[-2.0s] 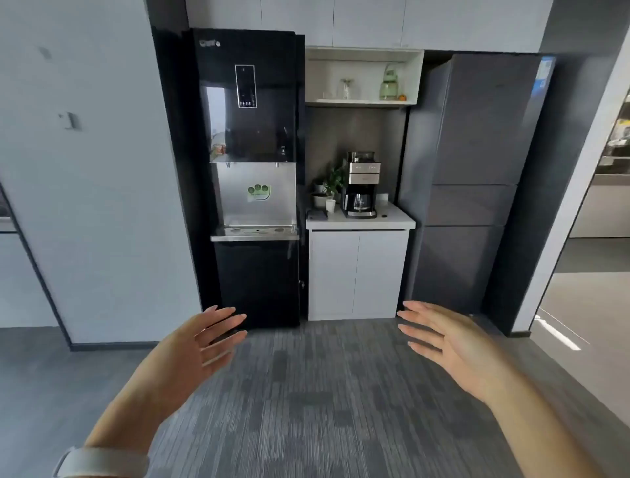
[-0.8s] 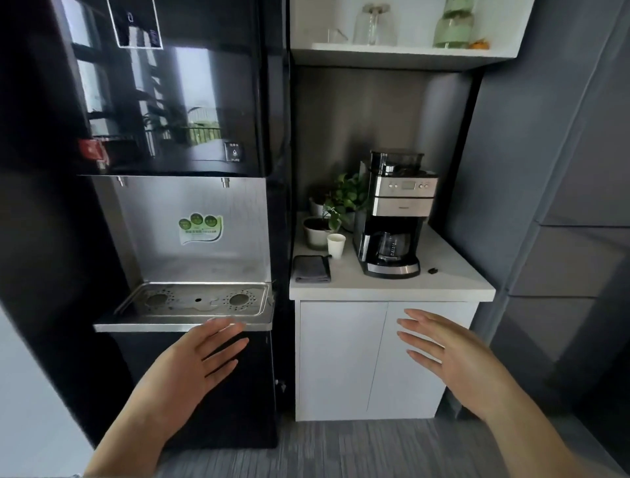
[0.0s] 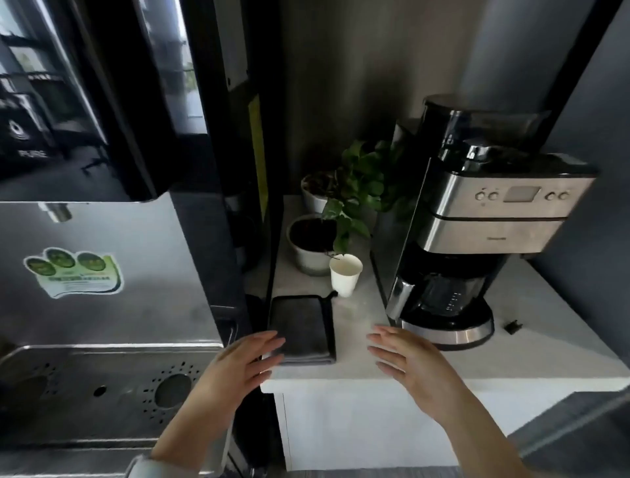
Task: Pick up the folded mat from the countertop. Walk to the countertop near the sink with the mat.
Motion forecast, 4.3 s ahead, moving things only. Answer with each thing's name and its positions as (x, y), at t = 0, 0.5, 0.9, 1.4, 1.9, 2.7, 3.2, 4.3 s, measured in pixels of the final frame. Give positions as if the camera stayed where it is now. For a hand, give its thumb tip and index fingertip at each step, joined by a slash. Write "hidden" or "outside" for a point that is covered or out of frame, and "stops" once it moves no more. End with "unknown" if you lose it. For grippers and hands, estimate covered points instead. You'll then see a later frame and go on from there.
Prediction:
gray and green cloth mat: (302, 328) (302, 328) (305, 330) (312, 347) outside hidden hidden hidden
left hand: (258, 354)/(279, 337) (278, 334)/(268, 329) (270, 325)/(267, 326) (289, 325)/(299, 334) outside unknown
right hand: (381, 334)/(370, 327) (328, 318)/(329, 316) (316, 315)/(319, 318) (316, 318)/(317, 321) (156, 442)/(140, 439) unknown

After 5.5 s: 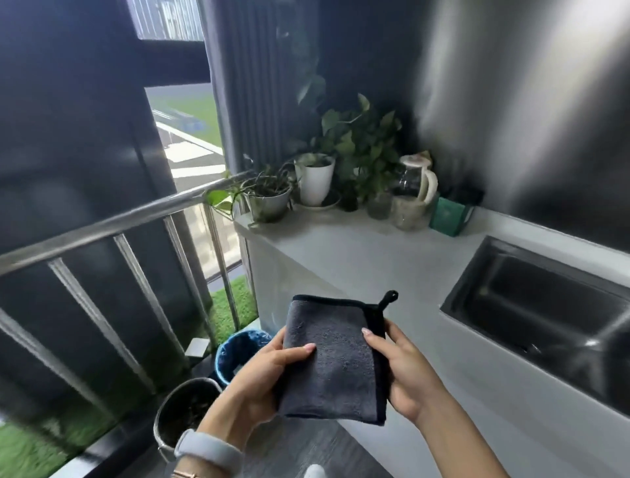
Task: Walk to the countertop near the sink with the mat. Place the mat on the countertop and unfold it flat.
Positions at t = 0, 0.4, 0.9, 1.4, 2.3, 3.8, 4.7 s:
gray and green cloth mat: (334, 359) (343, 259) (365, 257) (377, 276) (355, 260) (375, 252) (364, 257)
left hand: (318, 356)/(322, 332) (332, 247)/(335, 236) (348, 241)/(360, 229) (355, 255)/(366, 247) (335, 225)/(336, 226) (339, 211)/(339, 213) (305, 232)/(305, 230)
right hand: (361, 331)/(356, 317) (364, 240)/(362, 234) (382, 242)/(389, 242) (393, 263)/(402, 265) (358, 246)/(378, 244) (435, 256)/(444, 260) (418, 284)/(422, 279)

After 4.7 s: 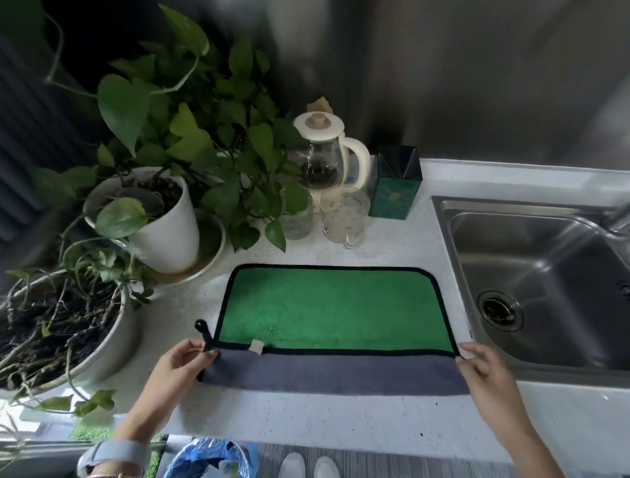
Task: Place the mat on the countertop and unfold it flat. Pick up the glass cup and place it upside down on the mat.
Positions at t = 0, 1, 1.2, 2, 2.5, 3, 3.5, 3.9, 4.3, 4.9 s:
gray and green cloth mat: (333, 330) (334, 353) (333, 351) (336, 332) (331, 329) stops
left hand: (214, 353)/(213, 353) (236, 285)/(227, 275) (240, 269)/(238, 271) (264, 265)/(252, 249) (286, 265)/(250, 244) (282, 272)/(251, 246) (270, 361)/(241, 319) (252, 378)/(220, 335) (260, 361)/(223, 322) (341, 238)/(319, 212)
right hand: (452, 359)/(452, 347) (425, 291)/(437, 286) (424, 275)/(427, 282) (412, 267)/(421, 255) (382, 268)/(411, 249) (388, 278)/(418, 253) (407, 362)/(430, 329) (423, 395)/(444, 353) (406, 359)/(441, 331) (361, 243)/(360, 212)

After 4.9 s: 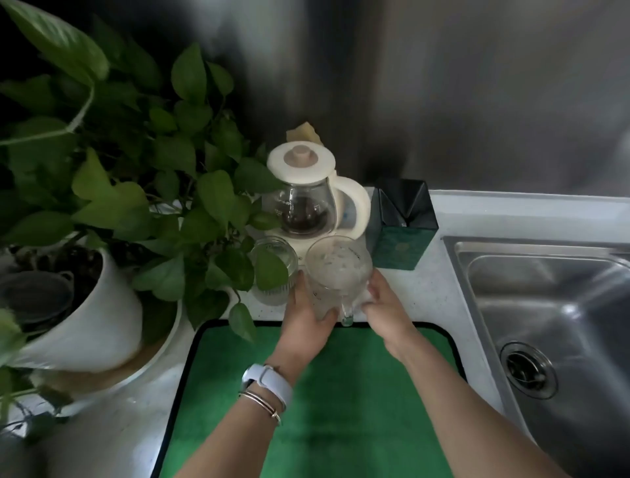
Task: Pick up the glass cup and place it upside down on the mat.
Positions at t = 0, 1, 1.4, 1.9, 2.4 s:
clear glass cup with handle: (338, 273) (342, 434) (328, 437) (326, 437) (329, 441)
left hand: (336, 307)/(306, 269) (324, 431)/(377, 453) (304, 435)/(369, 463) (302, 446)/(365, 469) (267, 476)/(296, 475)
right hand: (362, 311)/(358, 266) outside/(346, 389) (297, 462)/(317, 357) (289, 461)/(320, 357) (302, 462)/(341, 373)

